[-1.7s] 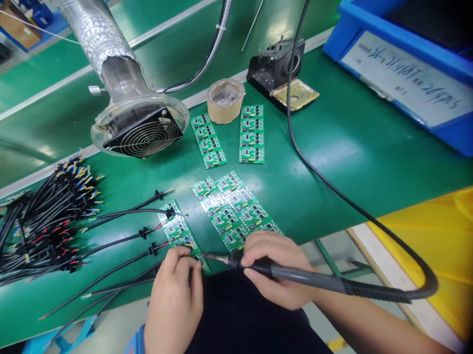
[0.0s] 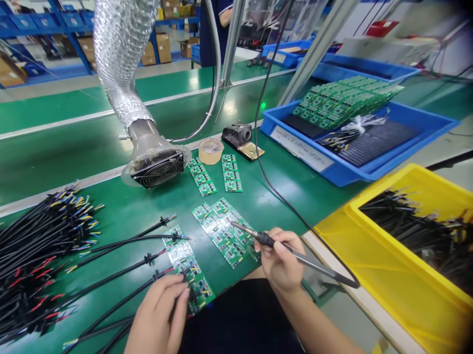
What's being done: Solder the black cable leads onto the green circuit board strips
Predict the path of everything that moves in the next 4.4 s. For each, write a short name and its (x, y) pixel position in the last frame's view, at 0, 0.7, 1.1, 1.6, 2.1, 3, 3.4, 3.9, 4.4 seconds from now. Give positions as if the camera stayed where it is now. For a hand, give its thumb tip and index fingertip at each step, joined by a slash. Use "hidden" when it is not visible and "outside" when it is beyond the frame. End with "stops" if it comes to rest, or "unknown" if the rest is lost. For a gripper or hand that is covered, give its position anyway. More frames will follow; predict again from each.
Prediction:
soldering iron: (288, 250) (293, 256) (283, 245) (259, 234) (258, 236) (253, 232) (252, 233) (253, 231) (249, 235)
black cable lead: (176, 307) outside outside hidden hidden hidden hidden hidden hidden
black cable lead: (127, 241) (112, 249) (99, 290) (117, 278) (114, 280) (120, 279) (118, 280) (116, 280) (115, 283)
left hand: (183, 296)/(187, 287) (176, 242)/(182, 238) (170, 260)/(172, 260) (187, 252)/(187, 259) (188, 252)/(188, 258) (186, 251)/(188, 256) (186, 250)/(187, 257) stops
right hand: (276, 242)/(275, 244) (273, 249)/(272, 250) (253, 244)/(254, 243) (229, 241)/(227, 241) (228, 243)/(226, 242) (226, 238)/(225, 238) (226, 238)/(226, 239) (226, 237)/(224, 235) (224, 240)/(222, 238)

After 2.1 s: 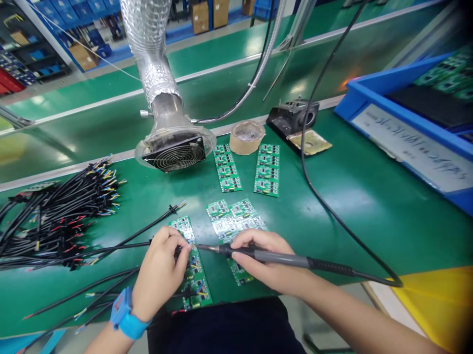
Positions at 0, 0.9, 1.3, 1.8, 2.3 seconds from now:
soldering iron: (277, 258) (271, 252) (268, 253) (271, 250) (264, 253)

